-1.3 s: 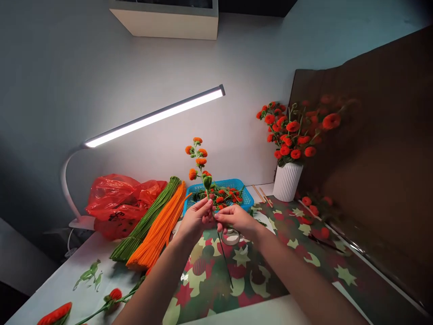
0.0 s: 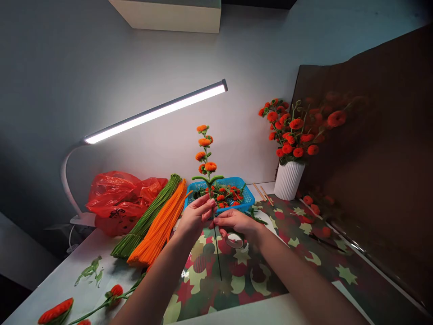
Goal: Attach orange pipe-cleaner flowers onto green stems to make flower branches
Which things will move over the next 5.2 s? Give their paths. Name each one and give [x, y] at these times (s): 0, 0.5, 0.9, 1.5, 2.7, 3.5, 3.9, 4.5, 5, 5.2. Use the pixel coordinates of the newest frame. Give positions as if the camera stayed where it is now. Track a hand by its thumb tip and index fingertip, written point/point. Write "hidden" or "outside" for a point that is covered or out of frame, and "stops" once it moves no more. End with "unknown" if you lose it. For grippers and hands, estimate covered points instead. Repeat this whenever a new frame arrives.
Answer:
orange pipe-cleaner flower branch: [210, 191] [207, 190] [208, 191] [207, 189] [209, 189] [206, 191] [192, 201] [189, 210] [190, 209] [192, 202]
green floral tape roll: [235, 239] [238, 233] [233, 235] [230, 234] [231, 231] [218, 238] [209, 260] [208, 264] [208, 263] [209, 257]
left hand: [214, 201]/[211, 196] [212, 199]/[208, 194] [214, 200]/[213, 193] [214, 202]/[212, 190] [216, 203]/[214, 192] [199, 192]/[201, 189] [179, 188]/[187, 181] [180, 195]/[186, 197] [180, 192]/[187, 193] [181, 188]/[190, 183]
right hand: [214, 220]/[210, 228] [214, 216]/[215, 225] [216, 218]/[213, 227] [217, 215]/[215, 221] [216, 216]/[216, 223] [215, 225]/[216, 230] [207, 246]/[209, 250] [206, 254]/[207, 259] [206, 251]/[207, 256] [206, 240]/[207, 247]

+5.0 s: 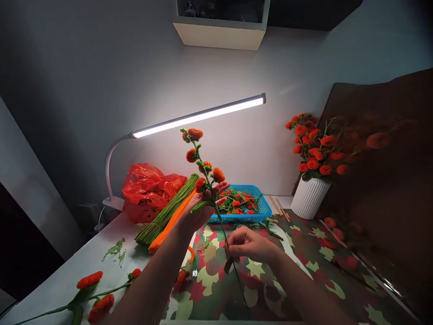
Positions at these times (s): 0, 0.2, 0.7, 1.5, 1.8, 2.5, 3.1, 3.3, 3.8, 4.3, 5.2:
orange pipe-cleaner flower branch: [216, 208] [219, 201] [233, 192] [233, 191] [229, 189] [232, 191] [229, 188] [232, 185] [227, 185] [231, 186] [223, 182]
green floral tape roll: [229, 265] [230, 259] [242, 241] [245, 244] [248, 240] [249, 246] [248, 245] [249, 242] [249, 239] [249, 242] [239, 246]
left hand: [211, 190]/[216, 193] [211, 186]/[218, 183] [238, 203]/[238, 205] [234, 199]/[232, 193] [233, 199]/[233, 193] [232, 201]/[234, 194] [230, 199]/[228, 195] [234, 200]/[233, 193] [231, 198]/[228, 190] [231, 202]/[232, 192] [223, 197]/[221, 188]
right hand: [228, 252]/[226, 258] [228, 242]/[227, 249] [234, 221]/[234, 229] [237, 223]/[231, 229] [236, 220]/[233, 227] [236, 228]/[233, 234] [236, 226]/[228, 232] [235, 226]/[231, 232] [239, 221]/[232, 229] [239, 219]/[231, 229] [231, 224]/[221, 238]

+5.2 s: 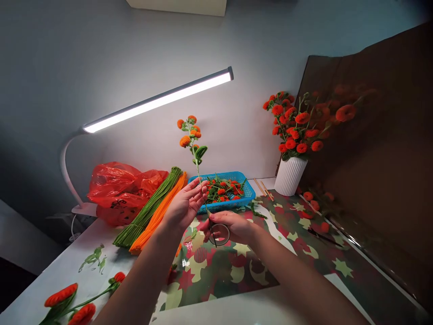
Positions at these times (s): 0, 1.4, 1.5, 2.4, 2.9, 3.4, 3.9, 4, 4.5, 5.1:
orange pipe-cleaner flower branch: [199, 173] [200, 166] [195, 171] [198, 163] [215, 164] [200, 167] [200, 160] [198, 160] [205, 152] [204, 157]
green floral tape roll: [219, 234] [220, 230] [219, 231] [221, 225] [220, 224] [220, 225] [220, 224] [222, 222] [225, 220] [228, 217]
left hand: [200, 188]/[198, 180] [202, 187]/[201, 178] [199, 186]/[198, 178] [204, 188]/[202, 179] [213, 192]/[209, 181] [210, 190]/[208, 180] [212, 191]/[211, 180] [216, 192]/[213, 180] [213, 191]/[206, 188] [215, 192]/[214, 182]
right hand: [209, 214]/[201, 230] [207, 218]/[202, 230] [209, 213]/[203, 230] [212, 212]/[208, 223] [211, 212]/[205, 223] [214, 210]/[210, 222] [213, 210]/[210, 221] stops

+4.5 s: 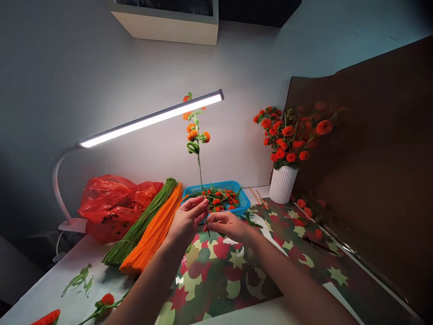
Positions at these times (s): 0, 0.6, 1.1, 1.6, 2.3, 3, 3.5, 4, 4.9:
orange pipe-cleaner flower branch: [200, 163] [198, 169] [191, 168] [200, 165] [203, 162] [200, 160] [200, 164] [214, 169] [209, 169]
green floral tape roll: [219, 231] [222, 228] [218, 232] [214, 237] [219, 231] [219, 240] [220, 242] [222, 236] hidden
left hand: [208, 201]/[201, 199] [209, 202]/[208, 193] [204, 201]/[201, 190] [207, 201]/[206, 189] [210, 205]/[206, 192] [208, 203]/[206, 189] [208, 203]/[203, 189] [214, 208]/[212, 195] [213, 209]/[210, 201]
right hand: [207, 226]/[205, 231] [210, 224]/[206, 230] [209, 219]/[205, 232] [210, 223]/[209, 230] [209, 224]/[207, 230] [208, 227]/[202, 230] [209, 226]/[205, 232] [207, 236]/[207, 240] [208, 238]/[210, 244]

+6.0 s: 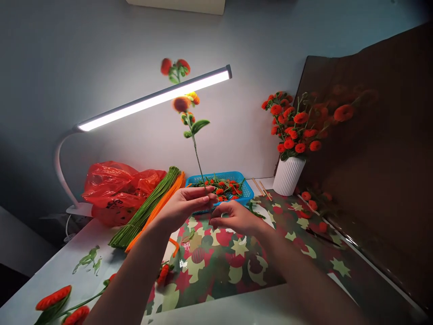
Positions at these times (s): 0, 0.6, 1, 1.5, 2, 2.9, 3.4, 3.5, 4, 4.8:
orange pipe-cleaner flower branch: [196, 149] [207, 158] [218, 179] [209, 201] [227, 219] [232, 224] [232, 217] [232, 215] [232, 209] [234, 217]
left hand: [211, 199]/[214, 190] [217, 197]/[214, 188] [221, 220]/[222, 209] [220, 252]/[221, 234] [229, 271]/[229, 241] [231, 293]/[233, 283] [236, 294]/[230, 298] [236, 292]/[229, 306] [232, 286]/[221, 306] [230, 284]/[220, 303]
right hand: [209, 224]/[211, 227] [208, 229]/[217, 229] [220, 257]/[218, 263] [222, 295]/[223, 295] [218, 303]/[223, 306] [226, 303]/[228, 310] [233, 292]/[233, 312] [234, 290]/[233, 309] [235, 289]/[240, 303] [254, 257]/[253, 241]

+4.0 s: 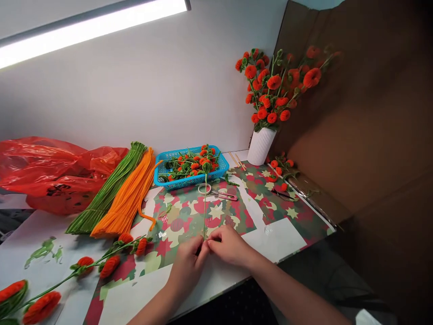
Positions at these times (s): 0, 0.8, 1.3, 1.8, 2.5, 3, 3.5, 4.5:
orange pipe-cleaner flower branch: [206, 181] [207, 188] [201, 189] [155, 218] [80, 321] outside [28, 320] [1, 296]
green floral tape roll: hidden hidden hidden [257, 245] [257, 245] [257, 245] [252, 227] [256, 222]
left hand: [208, 243]/[200, 259] [206, 242]/[198, 257] [204, 257]/[199, 277] outside outside outside unknown
right hand: [211, 245]/[215, 253] [227, 218]/[227, 207] [201, 187]/[191, 194] [117, 285]/[141, 259] outside outside [248, 226]/[249, 223] [252, 224]/[252, 221]

